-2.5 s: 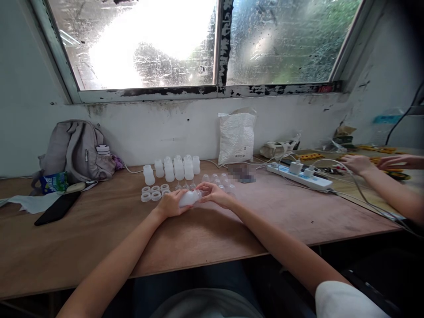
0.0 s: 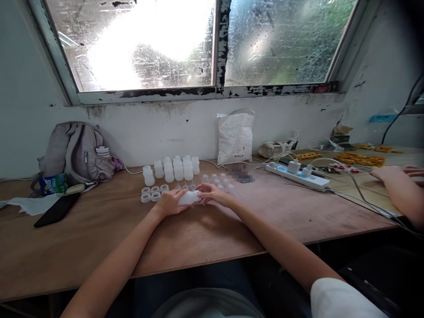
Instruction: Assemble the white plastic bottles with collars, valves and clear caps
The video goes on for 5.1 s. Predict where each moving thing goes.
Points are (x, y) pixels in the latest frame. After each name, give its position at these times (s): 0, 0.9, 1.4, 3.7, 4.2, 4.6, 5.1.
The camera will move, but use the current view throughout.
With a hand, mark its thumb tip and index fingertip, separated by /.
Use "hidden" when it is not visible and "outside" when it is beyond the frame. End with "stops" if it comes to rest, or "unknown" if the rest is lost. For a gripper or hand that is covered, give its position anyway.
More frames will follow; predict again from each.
white plastic bottle with collar: (188, 198) (190, 197) (189, 197) (176, 188) (184, 192) stops
clear dome cap: hidden hidden hidden hidden (210, 196) (187, 163) (181, 176)
left hand: (190, 206)/(189, 192) (192, 204)/(190, 190) (191, 205)/(190, 191) (184, 190)/(179, 183) (192, 199)/(184, 188) (192, 200)/(187, 187) (192, 200)/(188, 186)
right hand: (197, 193)/(196, 192) (200, 185)/(199, 195) (196, 196)/(197, 195) (186, 178)/(189, 176) (208, 195)/(209, 190) (184, 167)/(184, 159) (181, 179)/(180, 173)

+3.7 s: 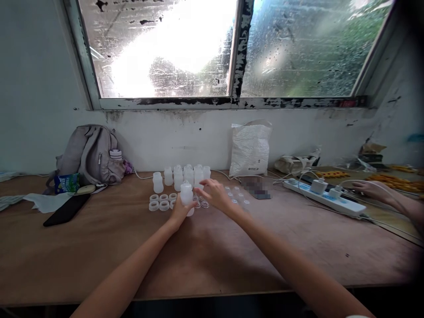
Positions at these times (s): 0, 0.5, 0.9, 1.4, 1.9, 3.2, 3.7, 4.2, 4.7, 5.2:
white plastic bottle with collar: (187, 198) (194, 204) (194, 204) (195, 204) (195, 204) (194, 205) (195, 206) (195, 207) (198, 206) (203, 213)
clear dome cap: hidden (223, 211) (202, 173) (194, 187) (194, 188) (194, 191) (194, 194) (195, 195) (201, 196) (221, 212)
left hand: (195, 201)/(190, 194) (204, 212)/(195, 199) (203, 213)/(198, 198) (204, 213)/(199, 197) (204, 215)/(199, 200) (201, 216)/(200, 206) (201, 217)/(200, 204) (200, 216)/(199, 205) (203, 215)/(201, 202) (206, 215)/(203, 207)
right hand: (199, 189)/(201, 187) (221, 210)/(222, 204) (199, 177)/(198, 169) (194, 190)/(192, 183) (189, 191)/(193, 188) (173, 179)/(186, 194) (174, 191)/(189, 196) (177, 190)/(187, 196) (188, 186)/(195, 194) (218, 190)/(214, 206)

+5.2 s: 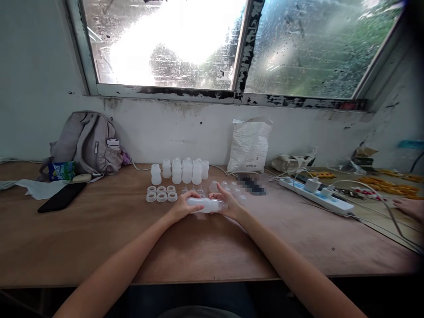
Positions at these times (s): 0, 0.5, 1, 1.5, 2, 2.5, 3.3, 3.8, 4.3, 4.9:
white plastic bottle with collar: (201, 206) (199, 206) (203, 212) (203, 209) (204, 210) (198, 193) (200, 199) (201, 201) (177, 169) (167, 174)
clear dome cap: (218, 206) (216, 208) (219, 212) (218, 210) (218, 211) (210, 184) (201, 184) (202, 185) (174, 152) (167, 163)
left hand: (203, 208)/(201, 200) (202, 205)/(201, 201) (205, 210)/(202, 205) (204, 217)/(204, 202) (204, 220)/(205, 204) (199, 198)/(199, 190) (205, 211)/(202, 196) (205, 194)/(202, 178) (179, 161)/(176, 149) (168, 165)/(167, 159)
right hand: (217, 185)/(211, 200) (219, 186)/(213, 201) (214, 193)/(213, 204) (218, 189)/(213, 198) (219, 188)/(215, 196) (220, 188)/(214, 190) (208, 195)/(204, 199) (207, 197)/(206, 201) (207, 198)/(205, 201) (206, 201)/(204, 205)

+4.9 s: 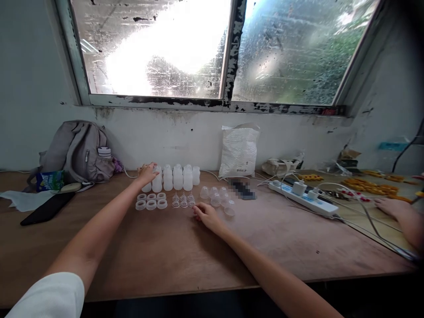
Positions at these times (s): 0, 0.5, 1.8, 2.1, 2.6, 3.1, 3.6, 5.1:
white collar ring: (162, 204) (162, 204) (164, 202) (167, 201) (173, 206) (176, 208) (177, 208) (179, 206)
clear silicone valve: (191, 202) (191, 202) (191, 202) (191, 202) (184, 202) (181, 205) stops
left hand: (158, 172)/(158, 166) (159, 171)/(158, 164) (165, 207)/(166, 196) (168, 207)/(171, 196) (173, 211)/(177, 199) (175, 214)/(180, 202) (177, 215)/(180, 203) (178, 206)/(179, 201)
right hand: (194, 207)/(193, 211) (194, 208)/(192, 212) (194, 204)/(193, 200) (193, 202)/(192, 198) (187, 207)/(185, 201) (181, 212)/(182, 202) (186, 199)/(181, 199) (183, 208)/(180, 203)

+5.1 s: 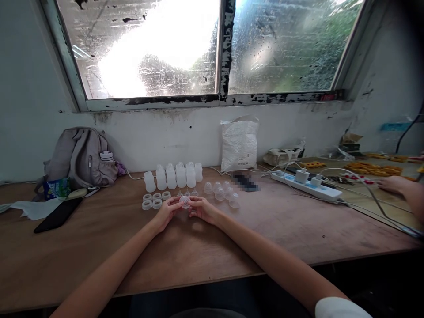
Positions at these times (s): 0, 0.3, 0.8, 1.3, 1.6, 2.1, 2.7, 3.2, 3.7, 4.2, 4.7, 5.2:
left hand: (184, 203)/(184, 198) (183, 203)/(184, 203) (183, 203)/(183, 203) (185, 206)/(184, 199) (186, 208)/(186, 199) (184, 207)/(184, 205) (185, 209)/(185, 203) (182, 211)/(184, 204) (182, 211)/(184, 204) stops

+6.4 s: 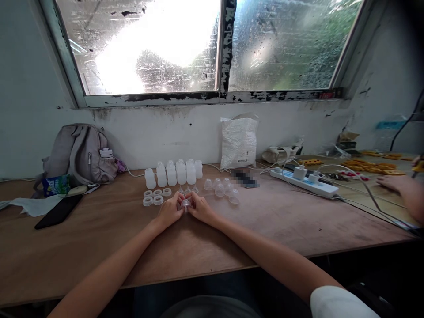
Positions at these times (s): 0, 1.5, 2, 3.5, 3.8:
white collar ring: (185, 203) (186, 203) (187, 201) (189, 190) (189, 192)
clear silicone valve: (185, 202) (186, 202) (187, 200) (189, 184) (187, 186)
white plastic bottle: (150, 178) (150, 178) (150, 179) (190, 203) (190, 204)
left hand: (183, 207)/(184, 200) (168, 183)/(168, 181) (151, 174)/(149, 173) (193, 199)/(191, 192) (194, 199)/(192, 189)
right hand: (190, 207)/(185, 199) (189, 200)/(188, 199) (189, 198)/(189, 198) (197, 191)/(191, 184) (198, 192)/(188, 187)

